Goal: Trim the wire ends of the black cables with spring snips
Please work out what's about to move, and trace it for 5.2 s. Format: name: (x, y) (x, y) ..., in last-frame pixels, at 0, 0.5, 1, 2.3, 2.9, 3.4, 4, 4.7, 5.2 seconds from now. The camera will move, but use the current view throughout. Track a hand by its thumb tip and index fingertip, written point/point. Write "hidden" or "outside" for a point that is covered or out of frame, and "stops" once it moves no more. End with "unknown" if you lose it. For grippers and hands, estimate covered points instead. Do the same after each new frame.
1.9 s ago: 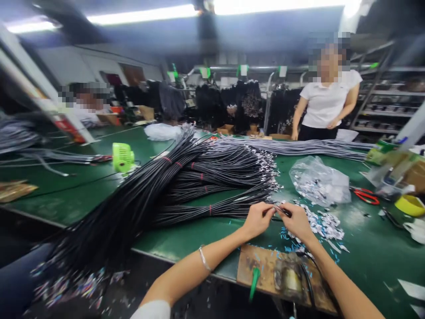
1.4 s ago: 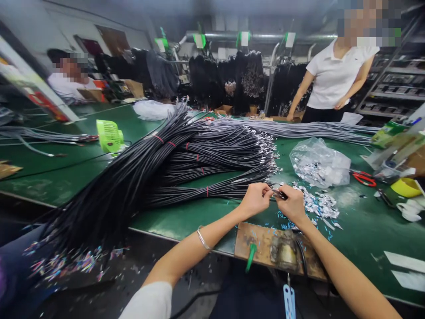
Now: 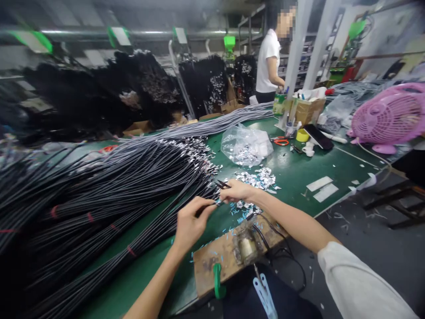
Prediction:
black spring snips: (223, 185) (223, 191) (232, 179) (222, 189) (222, 191) (220, 195) (220, 197) (220, 197) (224, 193)
black cable with stripped end: (205, 208) (205, 202) (199, 206) (199, 205) (199, 207) (191, 206) (190, 206) (192, 204) (202, 204)
left hand: (212, 204)/(214, 204) (211, 203)/(210, 191) (206, 201)/(209, 197) (205, 202)/(208, 201) (204, 204)/(206, 205) (198, 201)/(200, 199) (198, 202)/(198, 202) (197, 198)/(201, 210) (208, 209)/(208, 208)
right hand: (219, 198)/(224, 204) (216, 196)/(226, 198) (228, 183)/(232, 188) (210, 194)/(209, 196) (212, 195)/(211, 198) (207, 198)/(204, 193) (206, 197)/(201, 195) (207, 197)/(202, 195) (204, 204)/(213, 199)

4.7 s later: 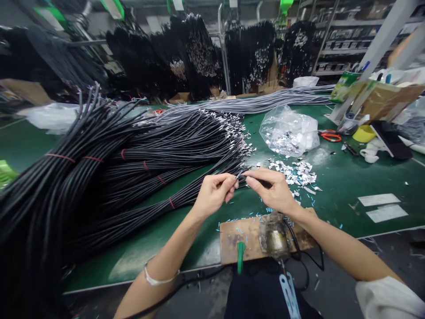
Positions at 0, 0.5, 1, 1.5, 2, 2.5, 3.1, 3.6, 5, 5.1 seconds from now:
black spring snips: (261, 183) (264, 179) (258, 175) (276, 160) (264, 172) (285, 162) (302, 146) (266, 182) (264, 180) (261, 178)
black cable with stripped end: (231, 182) (241, 185) (238, 187) (236, 186) (236, 187) (234, 187) (231, 189) (232, 187) (241, 186) (237, 187)
left hand: (238, 177)/(238, 190) (246, 191)/(244, 189) (247, 188)/(240, 196) (242, 181)/(240, 196) (245, 184)/(243, 194) (243, 181)/(240, 196) (246, 190)/(238, 195) (245, 186)/(239, 192) unknown
right hand: (248, 179)/(242, 175) (245, 186)/(251, 182) (246, 178)/(256, 185) (263, 156)/(262, 167) (247, 173)/(254, 188) (268, 157)/(267, 169) (278, 147)/(277, 158) (249, 180)/(246, 182) stops

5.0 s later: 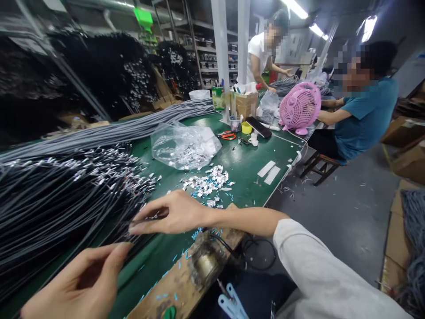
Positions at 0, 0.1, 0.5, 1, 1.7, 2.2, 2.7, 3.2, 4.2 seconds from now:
black spring snips: (157, 214) (154, 213) (157, 215) (153, 210) (153, 216) (149, 218) (150, 230) (149, 226) (157, 227)
black cable with stripped end: (114, 248) (113, 251) (101, 254) (105, 254) (109, 246) (104, 255) (96, 257) (108, 254) (109, 262)
right hand: (124, 236)/(131, 230) (125, 234)/(131, 229) (131, 227)/(130, 227) (127, 227)/(132, 230) (129, 230)/(130, 233) (124, 228)/(134, 232) (140, 231)/(114, 240) (147, 226)/(126, 234) (140, 240)/(137, 247)

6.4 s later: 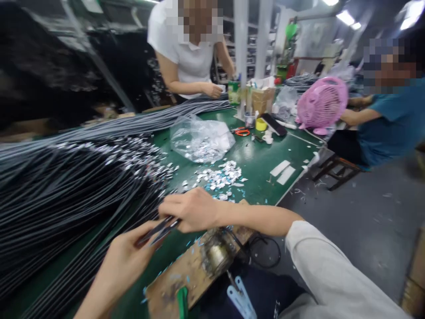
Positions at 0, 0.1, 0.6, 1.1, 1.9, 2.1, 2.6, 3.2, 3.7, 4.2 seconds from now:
black spring snips: (166, 228) (171, 220) (164, 208) (169, 209) (170, 211) (169, 211) (172, 208) (176, 206) (169, 211) (172, 213)
black cable with stripped end: (146, 237) (145, 233) (117, 235) (122, 236) (123, 237) (122, 238) (123, 234) (124, 232) (115, 236) (119, 241)
left hand: (172, 230)/(173, 229) (167, 228)/(165, 231) (129, 228)/(128, 233) (128, 231)/(131, 233) (128, 231)/(130, 238) (128, 232)/(131, 236) (130, 229)/(128, 228) (131, 222)/(143, 228) (129, 227)/(123, 236) (126, 233)/(120, 245)
right hand: (174, 216)/(165, 219) (164, 220)/(160, 222) (148, 215)/(139, 212) (147, 218)/(139, 219) (144, 219)/(151, 231) (144, 219)/(159, 233) (148, 216)/(140, 219) (152, 211)/(148, 211) (146, 218)/(137, 218) (143, 221)/(135, 227)

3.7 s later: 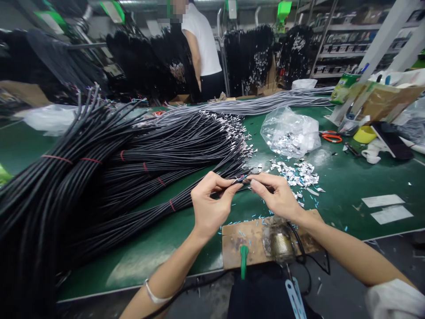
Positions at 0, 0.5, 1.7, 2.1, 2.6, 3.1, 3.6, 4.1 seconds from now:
left hand: (238, 183)/(235, 187) (235, 186)/(233, 192) (237, 187)/(239, 188) (238, 187)/(239, 188) (238, 187)/(239, 188) (240, 186)/(241, 186) (243, 185)/(245, 194) (246, 188)/(246, 190)
right hand: (251, 183)/(242, 179) (249, 185)/(240, 185) (251, 186)/(241, 184) (250, 186)/(241, 184) (250, 187)/(242, 184) (252, 184)/(244, 181) (249, 184)/(251, 182) (257, 185)/(252, 185)

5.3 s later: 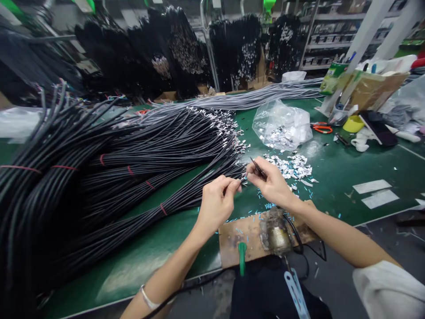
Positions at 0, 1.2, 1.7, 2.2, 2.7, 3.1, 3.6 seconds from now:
black spring snips: (259, 169) (267, 178) (265, 166) (261, 181) (264, 179) (262, 181) (262, 177)
left hand: (237, 180)/(240, 192) (242, 184)/(238, 183) (240, 184)/(241, 196) (241, 184)/(240, 195) stops

